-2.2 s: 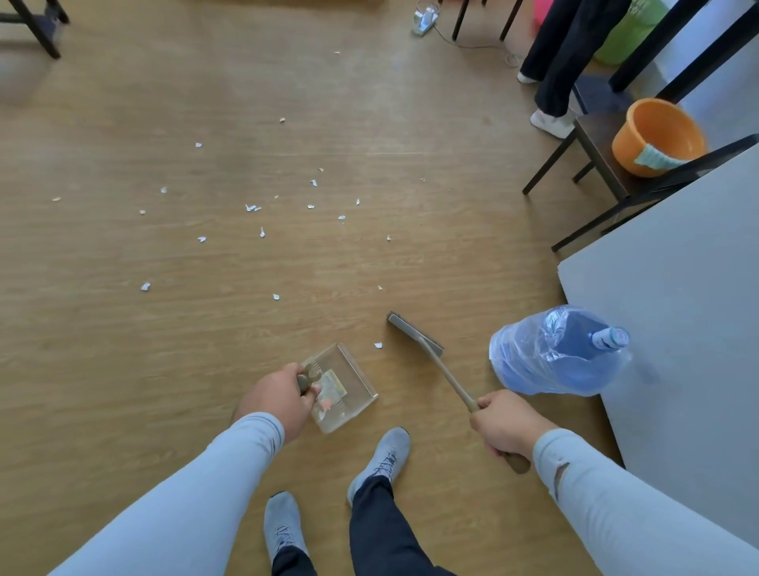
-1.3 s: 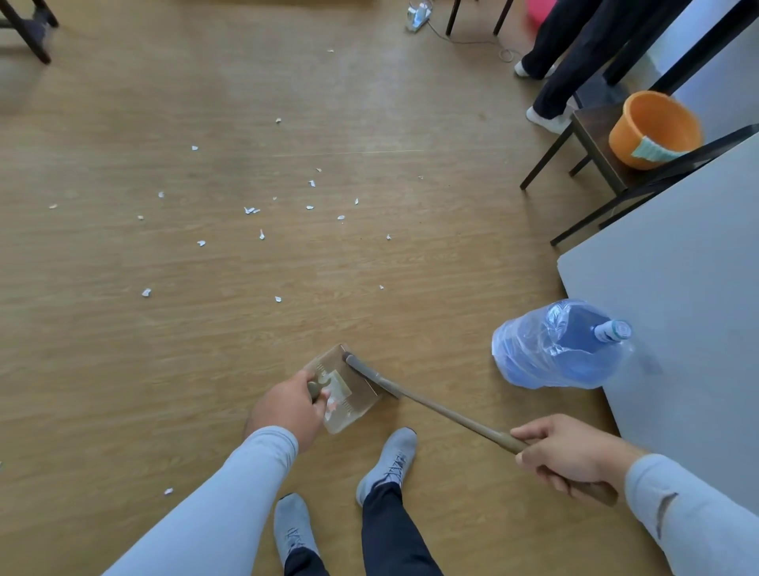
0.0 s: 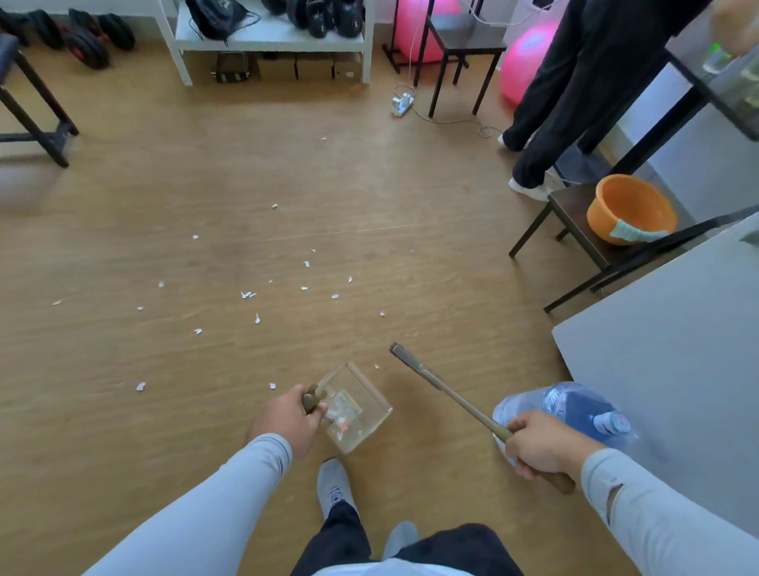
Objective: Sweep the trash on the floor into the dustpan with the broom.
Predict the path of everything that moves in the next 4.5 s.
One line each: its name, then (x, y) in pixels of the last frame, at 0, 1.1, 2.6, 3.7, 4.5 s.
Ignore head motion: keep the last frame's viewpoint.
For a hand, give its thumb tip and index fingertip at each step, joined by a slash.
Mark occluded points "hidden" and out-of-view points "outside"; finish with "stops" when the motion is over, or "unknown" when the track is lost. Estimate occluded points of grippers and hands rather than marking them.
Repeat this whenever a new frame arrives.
long-handled broom: (463, 401) (429, 365) (481, 290) (452, 261) (448, 243)
clear dustpan with long handle: (349, 407) (344, 368) (362, 321) (378, 278) (358, 268)
left hand: (323, 400)/(313, 387) (331, 363)/(326, 359) (343, 321)/(336, 318) (361, 278)/(348, 278) (330, 270)/(317, 273)
right hand: (516, 452)/(505, 439) (476, 414)/(464, 403) (529, 323)/(520, 327) (513, 259)/(498, 258) (509, 240)/(496, 241)

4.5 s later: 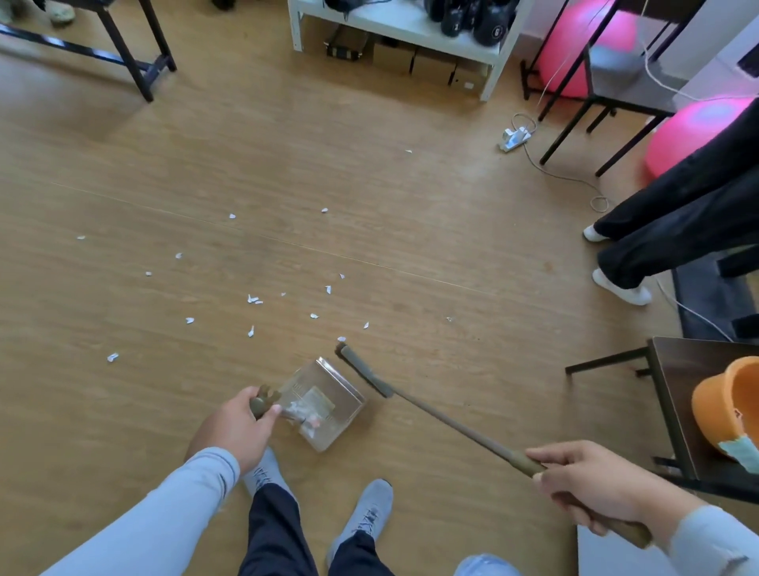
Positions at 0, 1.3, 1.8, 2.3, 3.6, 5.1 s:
long-handled broom: (457, 428) (414, 345) (452, 378) (409, 407) (446, 380) (463, 484)
clear dustpan with long handle: (318, 404) (317, 381) (312, 386) (317, 388) (317, 394) (310, 396)
left hand: (273, 401)/(261, 390) (281, 373)/(271, 366) (280, 376)/(275, 374) (283, 373)/(273, 365) (284, 377)/(271, 366) (284, 382)/(273, 381)
right hand: (548, 493)/(530, 465) (458, 380)/(445, 382) (543, 434)/(518, 409) (440, 465)/(433, 466) (489, 436)/(479, 431) outside/(532, 573)

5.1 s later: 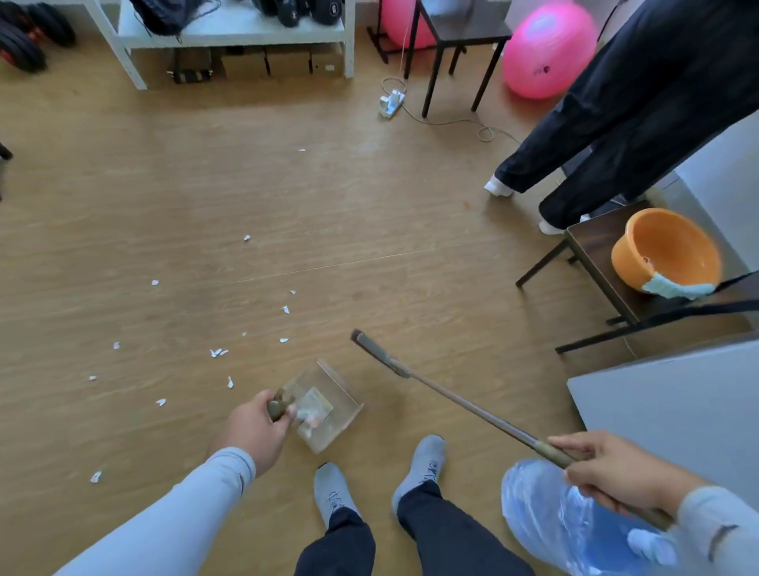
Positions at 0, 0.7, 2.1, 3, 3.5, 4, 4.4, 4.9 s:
long-handled broom: (474, 411) (491, 411) (472, 296) (473, 221) (466, 194) (450, 226) (388, 180) (452, 239)
clear dustpan with long handle: (319, 406) (388, 373) (356, 329) (367, 244) (366, 241) (347, 250) (339, 248) (346, 254)
left hand: (291, 405)/(280, 409) (370, 373)/(359, 365) (329, 330)/(325, 324) (338, 264)/(331, 260) (339, 263)/(330, 261) (333, 261)/(324, 261) (316, 261)/(311, 264) (316, 262)/(306, 264)
right hand: (580, 487)/(550, 448) (551, 483)/(527, 460) (531, 339)/(519, 321) (529, 241)/(514, 236) (489, 212)/(487, 223) (514, 236)/(496, 234) (432, 197)/(418, 202) (532, 245)/(508, 242)

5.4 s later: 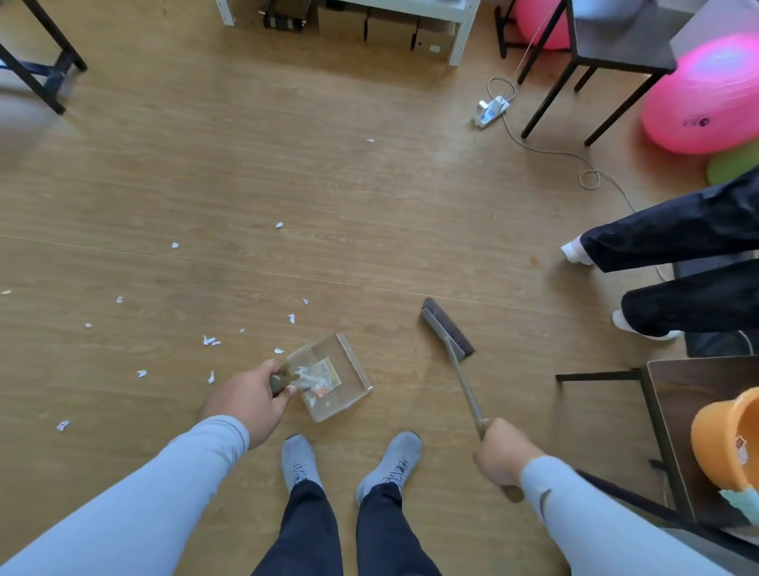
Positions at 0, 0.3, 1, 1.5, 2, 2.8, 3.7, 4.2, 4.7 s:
long-handled broom: (464, 385) (414, 428) (398, 424) (413, 399) (356, 413) (524, 245) (561, 146) (509, 214) (524, 181)
clear dustpan with long handle: (325, 376) (312, 381) (276, 396) (255, 398) (244, 402) (370, 258) (411, 201) (415, 193) (377, 188)
left hand: (289, 379)/(281, 366) (288, 385)/(284, 368) (244, 398)/(243, 382) (226, 401)/(228, 387) (221, 396)/(223, 377) (340, 260)/(326, 256) (365, 211)/(360, 202) (378, 200)/(374, 199) (337, 178)/(329, 177)
right hand: (490, 453)/(478, 436) (482, 513)/(461, 469) (437, 511)/(421, 490) (486, 493)/(477, 443) (440, 499)/(441, 454) (558, 288)/(547, 294) (598, 179)/(583, 179) (539, 258)/(530, 251) (576, 232)/(560, 211)

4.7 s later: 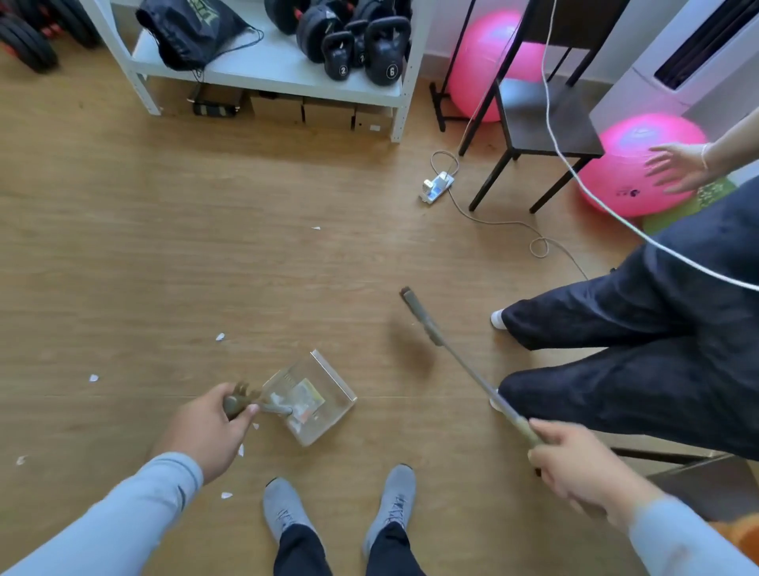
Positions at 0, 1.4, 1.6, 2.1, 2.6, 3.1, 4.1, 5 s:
long-handled broom: (477, 378) (354, 442) (376, 393) (318, 367) (379, 235) (364, 301) (420, 230) (398, 248)
clear dustpan with long handle: (306, 399) (247, 410) (243, 397) (238, 353) (231, 327) (222, 329) (275, 275) (238, 292)
left hand: (253, 404)/(245, 395) (221, 396)/(215, 382) (195, 390)/(188, 375) (183, 352)/(173, 353) (179, 343)/(171, 342) (178, 345)/(172, 341) (233, 296)/(225, 295) (196, 297)/(188, 294)
right hand: (543, 461)/(521, 424) (447, 517)/(434, 473) (452, 468)/(437, 423) (381, 414)/(362, 413) (424, 267)/(414, 260) (424, 333)/(408, 327) (437, 253)/(432, 258) (453, 283)/(441, 270)

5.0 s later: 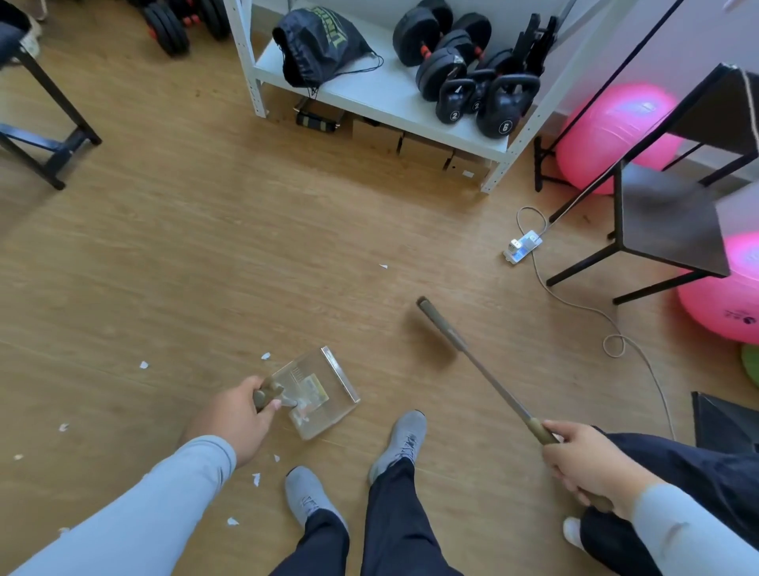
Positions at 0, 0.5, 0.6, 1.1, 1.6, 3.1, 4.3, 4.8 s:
long-handled broom: (492, 380) (404, 436) (399, 441) (424, 349) (392, 431) (433, 295) (379, 277) (305, 355)
clear dustpan with long handle: (314, 393) (295, 395) (293, 396) (285, 405) (279, 415) (316, 350) (292, 389) (239, 435)
left hand: (274, 395)/(265, 381) (267, 393)/(258, 383) (266, 392)/(257, 379) (262, 404)/(253, 388) (262, 406)/(254, 392) (296, 359)/(277, 356) (245, 431)/(216, 434) (200, 471)/(172, 479)
right hand: (554, 458)/(538, 424) (445, 522)/(425, 499) (466, 522)/(439, 489) (470, 407)/(456, 390) (485, 494)/(461, 464) (537, 287)/(505, 279) (440, 290)/(421, 283) (376, 349)/(370, 359)

